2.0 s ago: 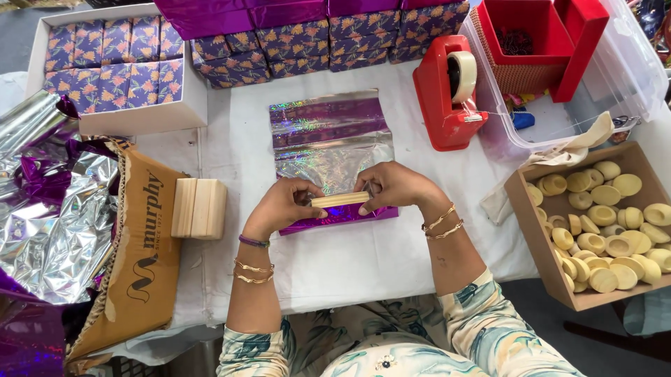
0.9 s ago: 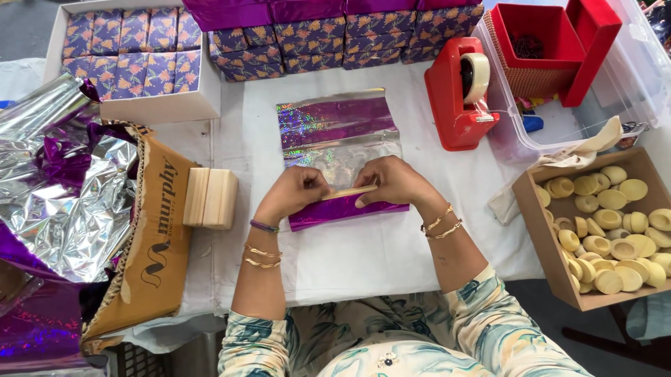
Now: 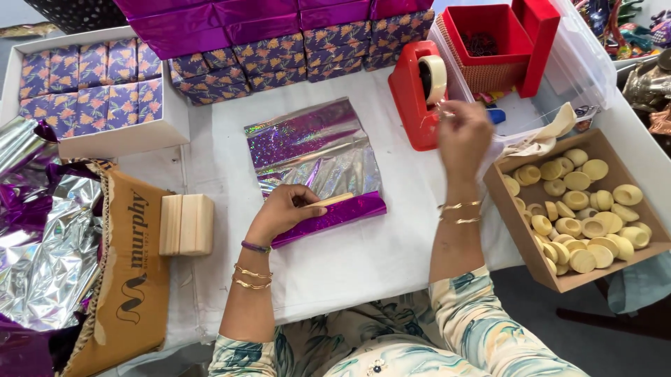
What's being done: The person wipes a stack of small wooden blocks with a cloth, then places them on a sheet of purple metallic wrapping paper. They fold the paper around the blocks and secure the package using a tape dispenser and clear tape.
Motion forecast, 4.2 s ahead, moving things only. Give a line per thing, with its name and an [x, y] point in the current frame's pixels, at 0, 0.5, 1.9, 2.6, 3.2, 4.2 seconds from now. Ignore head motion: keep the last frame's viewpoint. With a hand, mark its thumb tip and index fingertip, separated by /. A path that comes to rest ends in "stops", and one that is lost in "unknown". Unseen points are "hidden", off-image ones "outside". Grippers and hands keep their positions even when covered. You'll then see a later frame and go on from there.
piece of clear tape: [439, 109] [441, 108] [354, 168] [321, 197] hidden hidden
left hand: [324, 212]/[317, 208] [323, 213]/[317, 208] [323, 212]/[318, 209] [324, 214]/[318, 210] [324, 214]/[321, 205] [324, 217]/[332, 198]
right hand: [440, 111]/[439, 108] [449, 110]/[453, 112] [367, 207]/[366, 192] [331, 207]/[321, 188] [364, 194]/[368, 186] [566, 136]/[561, 140]

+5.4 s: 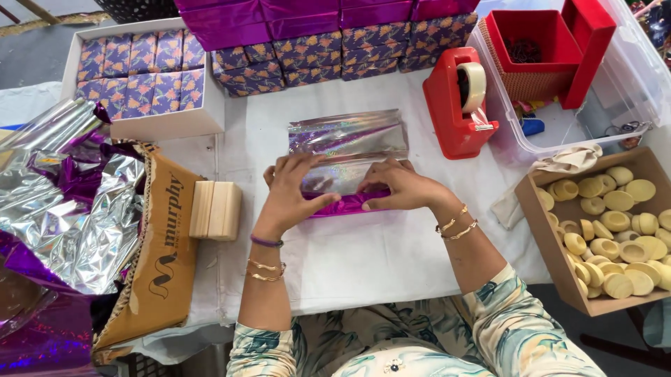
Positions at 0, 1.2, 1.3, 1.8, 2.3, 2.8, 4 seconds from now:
left hand: [341, 205]/[326, 162] [346, 188]/[327, 152] [353, 198]/[344, 158] [352, 202]/[348, 169] [353, 205]/[349, 172] [350, 204]/[346, 182] [338, 189]/[339, 168]
right hand: [367, 212]/[362, 194] [357, 181]/[357, 173] [361, 173]/[358, 160] [379, 129]/[390, 106] [353, 132]/[356, 124] [363, 207]/[355, 177] [357, 192]/[354, 157]

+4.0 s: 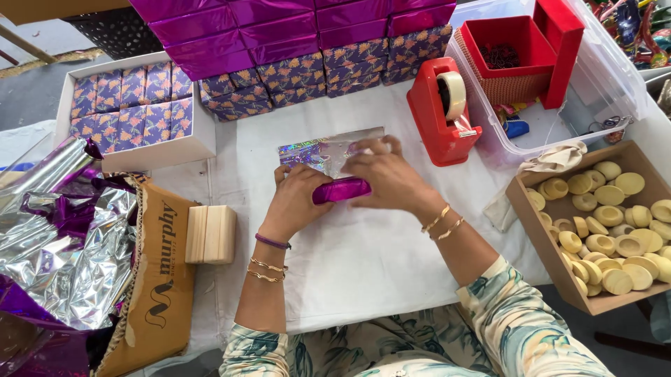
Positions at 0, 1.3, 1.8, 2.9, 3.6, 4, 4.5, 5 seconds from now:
purple metallic wrapping paper sheet: [338, 173] [341, 198] [339, 200] [338, 183] [340, 185] [337, 182] [334, 177] [335, 174]
left hand: [331, 206]/[331, 186] [336, 222]/[330, 200] [333, 206]/[331, 182] [327, 199]/[326, 179] [334, 195]/[330, 174] [321, 179]/[323, 176] [314, 180]/[318, 175] [323, 195]/[320, 168]
right hand: [350, 208]/[345, 174] [357, 228]/[344, 195] [354, 202]/[345, 196] [353, 194]/[341, 172] [356, 188]/[348, 171] [354, 174]/[349, 170] [353, 171]/[346, 167] [353, 184]/[346, 168]

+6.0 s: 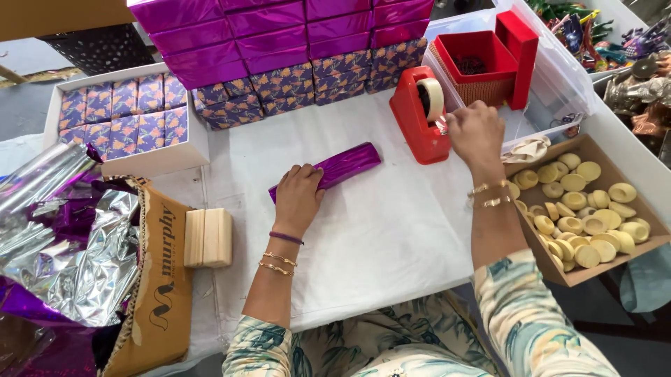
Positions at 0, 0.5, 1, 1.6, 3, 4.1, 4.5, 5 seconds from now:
piece of clear tape: hidden [444, 115] [444, 126] [442, 126] [449, 126] [328, 173] [329, 177] hidden
left hand: [323, 192]/[321, 171] [322, 191]/[320, 172] [319, 191]/[318, 170] [322, 192]/[320, 170] [322, 191]/[320, 169] [323, 192]/[317, 156] stops
right hand: [451, 110]/[453, 109] [450, 112]/[451, 109] [452, 149]/[473, 130] [443, 136]/[443, 136] [463, 134]/[461, 130] [329, 170]/[326, 169] [335, 175]/[333, 176] [344, 180]/[330, 165]

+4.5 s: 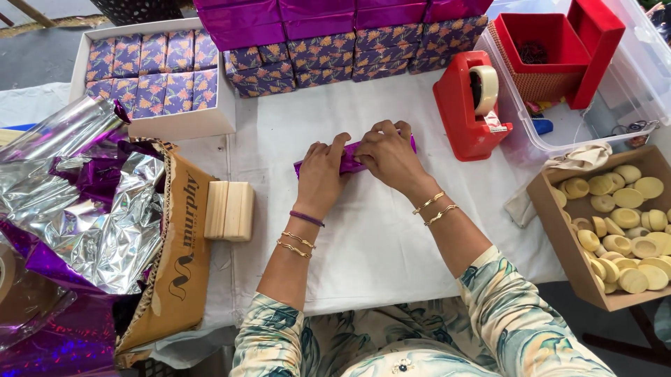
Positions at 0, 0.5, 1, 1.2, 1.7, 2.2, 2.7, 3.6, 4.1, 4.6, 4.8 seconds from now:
purple metallic wrapping paper sheet: [353, 157] [354, 157] [355, 154] [358, 155] [385, 129] [376, 167] [360, 162] [377, 157] [356, 155] [360, 151] [361, 151]
left hand: [347, 173]/[348, 137] [348, 174]/[348, 139] [352, 175]/[348, 139] [362, 179]/[350, 134] [375, 164]/[356, 148] [371, 178]/[366, 134] [360, 166]/[361, 146] [380, 171]/[361, 131] [352, 155]/[332, 143] [353, 157]/[343, 154] [352, 157]/[345, 160]
right hand: [363, 158]/[361, 158] [372, 164]/[359, 146] [354, 173]/[360, 147] [404, 139]/[413, 121] [368, 166]/[382, 130] [379, 173]/[380, 141] [371, 176]/[367, 145] [391, 158]/[384, 151] [361, 169]/[379, 153] stops

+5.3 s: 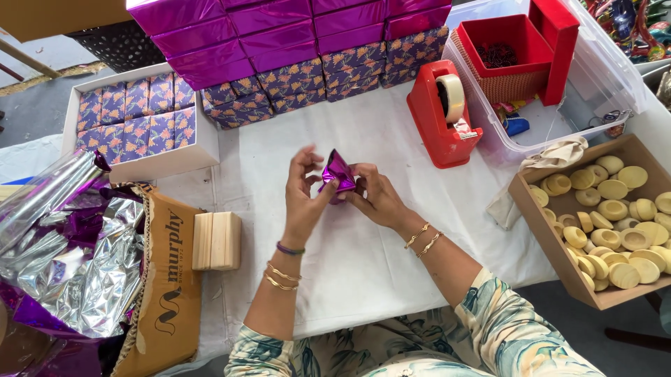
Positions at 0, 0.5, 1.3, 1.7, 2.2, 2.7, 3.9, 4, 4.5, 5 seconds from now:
purple metallic wrapping paper sheet: [338, 177] [334, 185] [337, 190] [336, 193] [343, 187] [348, 193] [351, 184] [352, 183] [324, 163] [320, 154]
left hand: [333, 176]/[319, 154] [332, 181]/[328, 163] [334, 187]/[325, 150] [327, 181]/[323, 174] [333, 189]/[337, 182] [342, 192]/[350, 184] [347, 186]/[330, 164] [351, 196]/[335, 158] [333, 187]/[326, 169] [339, 185]/[329, 172]
right hand: [345, 191]/[355, 170] [341, 202]/[349, 178] [341, 201]/[344, 172] [341, 202]/[334, 181] [345, 194]/[350, 160] [352, 190]/[348, 176] [350, 189]/[362, 164] [351, 197]/[360, 167] [435, 132]/[435, 125] [477, 122]/[482, 121]

